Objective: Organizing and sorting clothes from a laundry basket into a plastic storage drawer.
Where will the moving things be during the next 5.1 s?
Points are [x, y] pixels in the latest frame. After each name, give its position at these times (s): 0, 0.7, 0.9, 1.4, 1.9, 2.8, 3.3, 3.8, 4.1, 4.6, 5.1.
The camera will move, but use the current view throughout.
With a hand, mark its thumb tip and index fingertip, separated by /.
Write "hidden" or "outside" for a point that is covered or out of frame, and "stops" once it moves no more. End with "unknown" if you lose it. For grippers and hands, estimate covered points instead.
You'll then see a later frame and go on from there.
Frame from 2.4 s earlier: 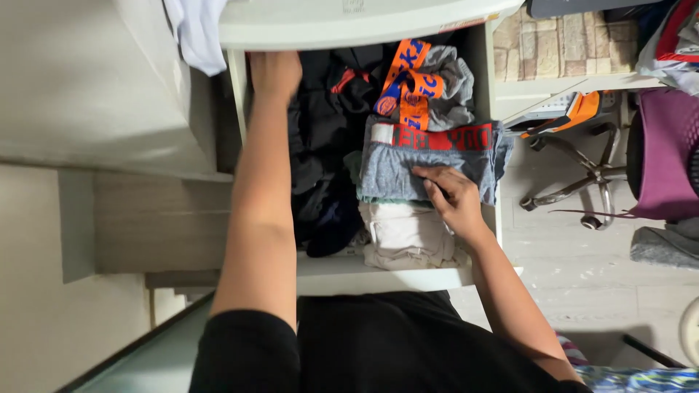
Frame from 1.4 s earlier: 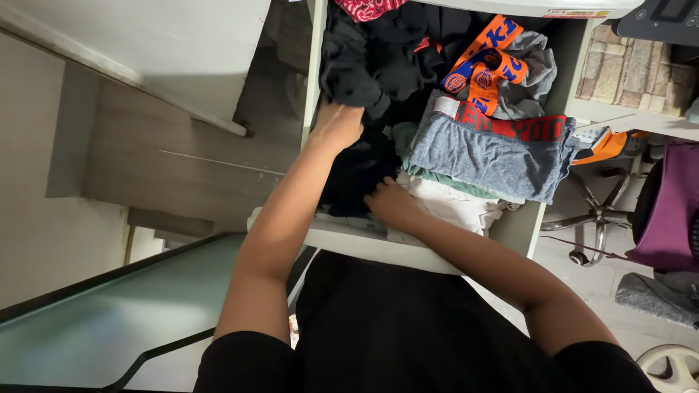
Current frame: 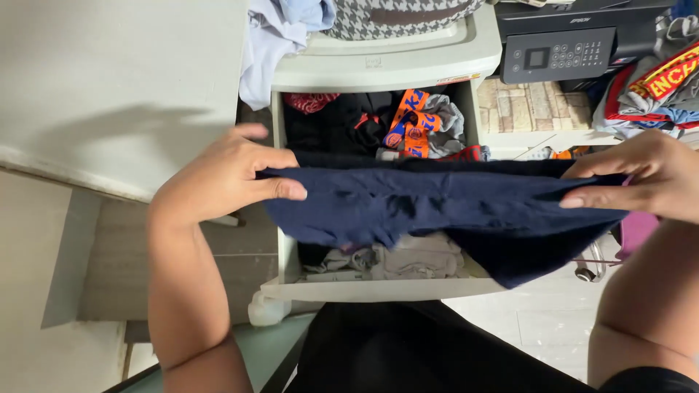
navy boxer shorts: [448, 207] [404, 165] [394, 165] [443, 161] [455, 164] [433, 177] [440, 174] stops
purple rolled socks: hidden hidden hidden [363, 234] [363, 234] [354, 233] [337, 188] [315, 153] [306, 149] [310, 142] [307, 131]
blue briefs: hidden hidden hidden hidden hidden hidden hidden hidden hidden [317, 187] [327, 161]
bunch of black clothes: [333, 131] [333, 131] [333, 131] [333, 131] [333, 131] [333, 131] [333, 131] [313, 138] [311, 136] [335, 131] [285, 143]
left hand: [303, 198]/[289, 177] [213, 80]/[233, 81] [345, 128]/[322, 92] [403, 139]/[397, 74] [404, 182]/[406, 164] [350, 252]/[339, 224] [331, 198]/[338, 174] [313, 145]/[315, 133] [307, 143]/[312, 127] [311, 129]/[315, 119] [314, 139]/[320, 129]
right hand: [570, 209]/[561, 196] [644, 114]/[629, 118] [558, 149]/[520, 116] [481, 172]/[481, 122] [486, 204]/[489, 187] [470, 192]/[489, 181] [492, 193]/[516, 177] [328, 214]/[322, 201] [322, 198]/[316, 181] [321, 202]/[324, 189] [341, 172]/[345, 175]

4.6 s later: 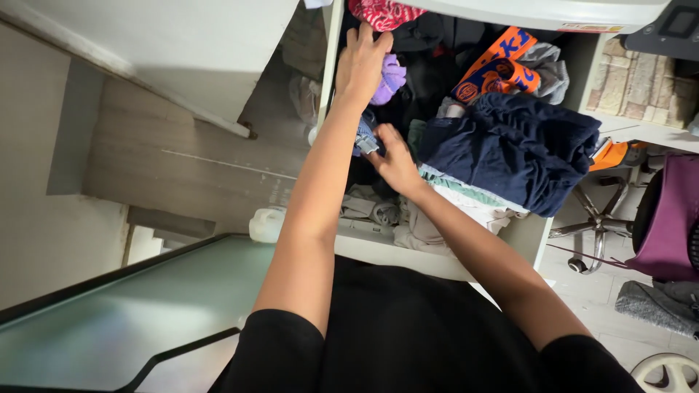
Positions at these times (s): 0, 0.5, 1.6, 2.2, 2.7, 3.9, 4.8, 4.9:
purple rolled socks: [388, 79] [441, 84] stops
white rolled socks: [369, 206] [369, 206] [369, 206] [369, 206] [373, 219] [417, 76] stops
navy briefs: hidden [373, 132] [395, 102] [433, 91] [437, 94] [464, 74] [368, 180] [368, 188]
blue briefs: [366, 133] [387, 105] [427, 129] [469, 127] hidden hidden [299, 121] [299, 118]
black garment: hidden [396, 183] [423, 165] [440, 156] [440, 155] [474, 167] [459, 137] [459, 137]
bunch of black clothes: [421, 71] [442, 140] stops
left hand: [376, 56]/[385, 44] [386, 73]/[398, 62] [387, 172]/[390, 142] [404, 95]/[407, 74] [373, 215]/[370, 200] [475, 117]/[448, 54] [257, 136]/[278, 105] [260, 141]/[278, 105]
right hand: [367, 152]/[374, 138] [401, 123]/[403, 126] [474, 89]/[468, 74] [524, 84]/[503, 64] [521, 87]/[495, 65] [512, 86]/[493, 68] [465, 62]/[471, 56] [473, 90]/[483, 62]

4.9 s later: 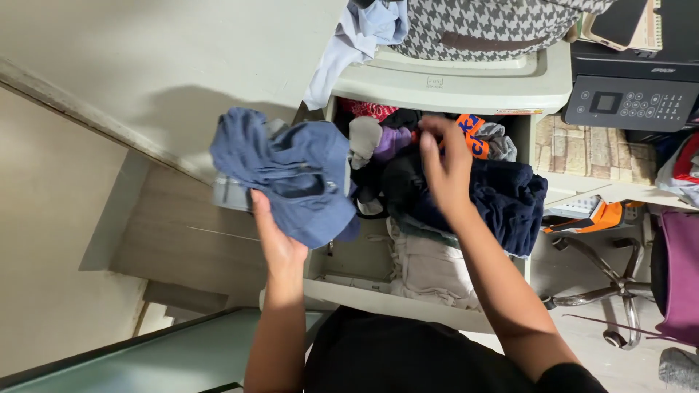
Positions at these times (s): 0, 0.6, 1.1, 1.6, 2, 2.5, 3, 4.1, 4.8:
navy briefs: [347, 227] [372, 249] [390, 205] [387, 212] [392, 230] [318, 198] [310, 155] [436, 321] [394, 294]
blue briefs: [289, 175] [458, 194] [452, 193] [455, 200] [424, 226] [391, 254] [383, 270] hidden [423, 234]
gray briefs: [232, 193] [358, 194] [424, 199] [435, 200] [402, 186] [433, 216] [432, 227] [419, 229] [412, 243]
left hand: [259, 193]/[274, 167] [317, 200]/[350, 181] [399, 226]/[404, 202] [409, 232]/[403, 192] [436, 257]/[433, 211] [276, 183]/[301, 163] [238, 159]/[274, 111] [414, 311]/[429, 267] [373, 268]/[391, 248]
right hand: [415, 145]/[420, 126] [478, 204]/[462, 188] [403, 244]/[408, 210] [423, 235]/[413, 215] [460, 228]/[430, 212] [482, 213]/[444, 191] [458, 214]/[423, 199] [451, 221]/[416, 218] [437, 263]/[447, 246]

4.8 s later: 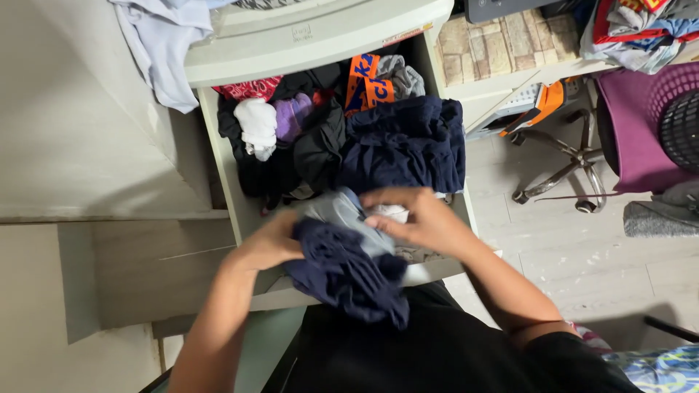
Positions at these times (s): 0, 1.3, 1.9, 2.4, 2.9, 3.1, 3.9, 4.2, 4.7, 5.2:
navy boxer shorts: [404, 147] hidden hidden hidden [306, 166] [300, 195] [315, 223] [319, 242] stops
navy briefs: [344, 273] outside hidden hidden hidden hidden hidden hidden hidden hidden
blue briefs: [349, 205] [284, 81] [404, 78] [393, 88] [393, 88] [393, 88] [393, 88] [393, 88] [421, 97] [459, 221]
gray briefs: [341, 218] [334, 34] [372, 88] [397, 125] stops
stack of green and gray folded underwear: hidden [570, 162] [605, 178] [514, 143] [272, 185] [267, 209] hidden hidden hidden hidden
left hand: [314, 254]/[331, 226] [368, 124]/[358, 108] [428, 129]/[423, 84] [337, 121]/[334, 95] [249, 239]/[268, 204] [243, 221]/[276, 199] [290, 223]/[283, 201] [293, 223]/[288, 204] [314, 204]/[311, 181] [409, 254]/[407, 188]
right hand: [373, 231]/[381, 207] [610, 180]/[589, 174] [646, 202]/[625, 191] [554, 174]/[543, 167] [328, 221]/[320, 193] [331, 242]/[314, 230] [321, 263]/[306, 256] [386, 153]/[372, 122] [463, 84]/[471, 72] [539, 158]/[549, 148]

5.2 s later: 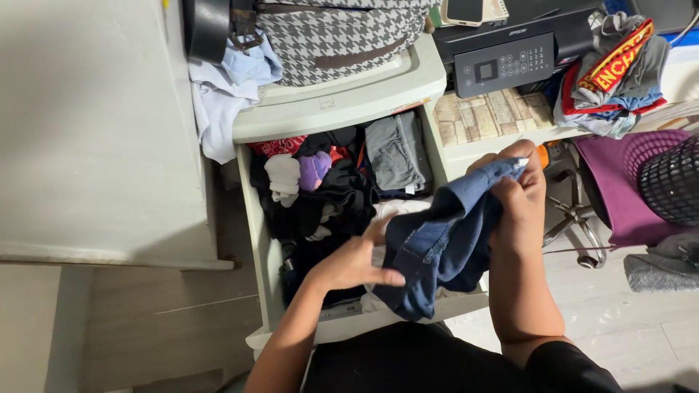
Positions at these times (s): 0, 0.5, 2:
blue briefs: [442, 240] [432, 191] [368, 215]
left hand: [404, 277]/[398, 219] [311, 234]/[312, 221] [343, 195]/[350, 184]
right hand: [495, 180]/[502, 173] [536, 192]/[528, 193] [363, 277]/[356, 229]

